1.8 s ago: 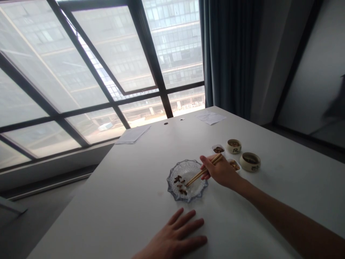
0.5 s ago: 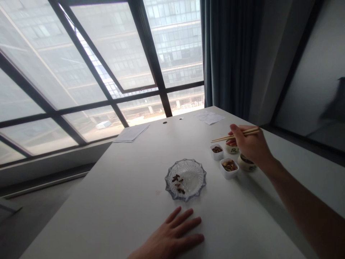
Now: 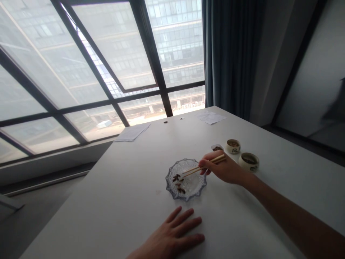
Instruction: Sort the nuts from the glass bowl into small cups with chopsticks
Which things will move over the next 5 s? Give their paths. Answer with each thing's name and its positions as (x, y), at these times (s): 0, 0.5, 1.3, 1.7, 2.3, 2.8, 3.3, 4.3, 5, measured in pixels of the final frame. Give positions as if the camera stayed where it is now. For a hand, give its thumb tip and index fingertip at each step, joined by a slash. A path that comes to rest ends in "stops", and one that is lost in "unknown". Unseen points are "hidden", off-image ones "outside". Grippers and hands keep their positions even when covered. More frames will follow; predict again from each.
pair of wooden chopsticks: (203, 167) (201, 170) (201, 170) (205, 162) (236, 137) (220, 149) (196, 175) (234, 136) (237, 134)
small brown nut: hidden (181, 180) (181, 180) (183, 172) hidden hidden hidden hidden hidden
small brown nut: hidden hidden hidden hidden hidden (177, 186) (176, 185) (202, 141) hidden
left hand: outside/(205, 240) (189, 255)/(206, 240) (189, 254)/(205, 240) outside/(206, 240) (190, 258)/(205, 241) outside/(205, 242) outside/(206, 241) outside/(206, 241) outside/(206, 241)
right hand: (197, 162)/(199, 170) (194, 167)/(197, 175) (193, 164)/(198, 172) (200, 154)/(202, 163) (227, 130)/(229, 138) (212, 144)/(212, 151) (190, 169)/(193, 179) (228, 123)/(227, 135) (230, 123)/(229, 134)

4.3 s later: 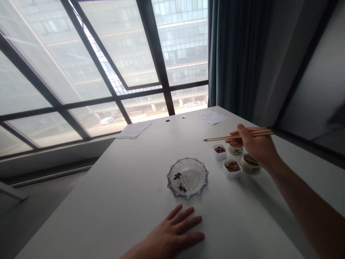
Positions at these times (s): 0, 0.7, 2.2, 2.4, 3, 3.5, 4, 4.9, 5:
pair of wooden chopsticks: (238, 136) (241, 135) (210, 157) (229, 142) (241, 137) (207, 161) (198, 171) (245, 136) (242, 138)
small brown nut: (180, 174) (180, 174) (185, 159) (199, 145) hidden hidden hidden hidden hidden
small brown nut: hidden hidden hidden hidden hidden (177, 178) (176, 177) (220, 143) hidden
left hand: outside/(206, 239) (189, 258)/(206, 239) outside/(205, 240) outside/(205, 240) outside/(205, 239) outside/(205, 239) outside/(206, 239) stops
right hand: (233, 123)/(231, 135) (234, 124)/(233, 134) (203, 150)/(204, 158) (221, 135)/(221, 143) (232, 131)/(233, 137) (201, 155)/(201, 162) (193, 165)/(194, 175) (237, 127)/(238, 134) (234, 129)/(236, 135)

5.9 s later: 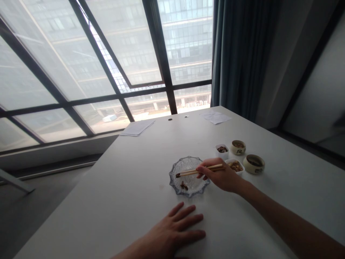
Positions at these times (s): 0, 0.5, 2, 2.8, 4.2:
pair of wooden chopsticks: (201, 170) (201, 173) (243, 139) (199, 174) (199, 175)
right hand: (196, 167)/(197, 176) (193, 170)/(195, 178) (234, 133)/(234, 141) (194, 172)/(195, 181) (194, 174)/(195, 183)

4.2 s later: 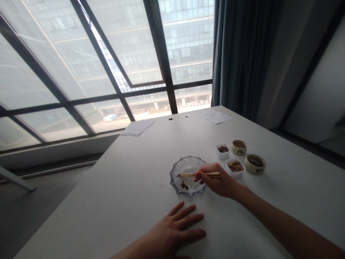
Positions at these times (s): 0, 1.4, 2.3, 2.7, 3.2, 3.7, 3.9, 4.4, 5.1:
pair of wooden chopsticks: (199, 175) (236, 142) (207, 174) (208, 173) (235, 143) (248, 138) (243, 139) (225, 152) (203, 176)
small brown nut: hidden (186, 187) (186, 187) (188, 186) (205, 149) (221, 143) hidden hidden hidden
right hand: (195, 173)/(196, 183) (228, 134)/(226, 142) (198, 171)/(202, 181) (198, 165)/(203, 175) (228, 133)/(228, 144) (241, 127)/(240, 136) (236, 131)/(237, 138) (217, 144)/(217, 152) (197, 173)/(200, 182)

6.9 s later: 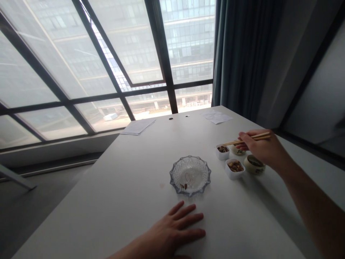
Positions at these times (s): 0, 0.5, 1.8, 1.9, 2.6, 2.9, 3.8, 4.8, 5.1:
pair of wooden chopsticks: (245, 140) (212, 165) (248, 136) (242, 140) (216, 165) (206, 176) (208, 169) (220, 134) (216, 133)
small brown nut: (182, 186) (182, 186) (221, 141) (219, 144) hidden hidden hidden hidden hidden
small brown nut: (186, 186) (186, 186) (186, 186) (186, 186) (186, 186) (186, 186) (185, 177) (208, 142) (208, 142)
right hand: (237, 133)/(237, 139) (205, 158)/(206, 167) (240, 129)/(239, 136) (236, 132)/(235, 140) (209, 162)/(210, 169) (200, 174)/(201, 182) (203, 158)/(203, 169) (215, 127)/(217, 132) (210, 127)/(213, 132)

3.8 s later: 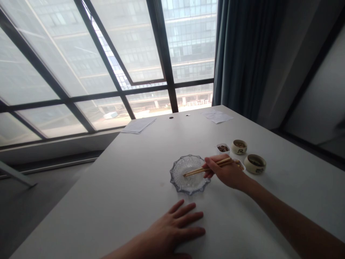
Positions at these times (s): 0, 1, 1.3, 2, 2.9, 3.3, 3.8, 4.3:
pair of wooden chopsticks: (208, 168) (221, 133) (217, 132) (224, 129) (256, 132) (221, 161) (203, 173) (202, 174)
small brown nut: (185, 176) (209, 141) (208, 141) (210, 140) hidden hidden hidden hidden
right hand: (204, 157)/(203, 168) (215, 126)/(218, 132) (211, 126)/(214, 131) (224, 118)/(221, 126) (253, 121)/(250, 130) (218, 160)/(212, 162) (198, 184)/(196, 170) (208, 211)/(203, 168)

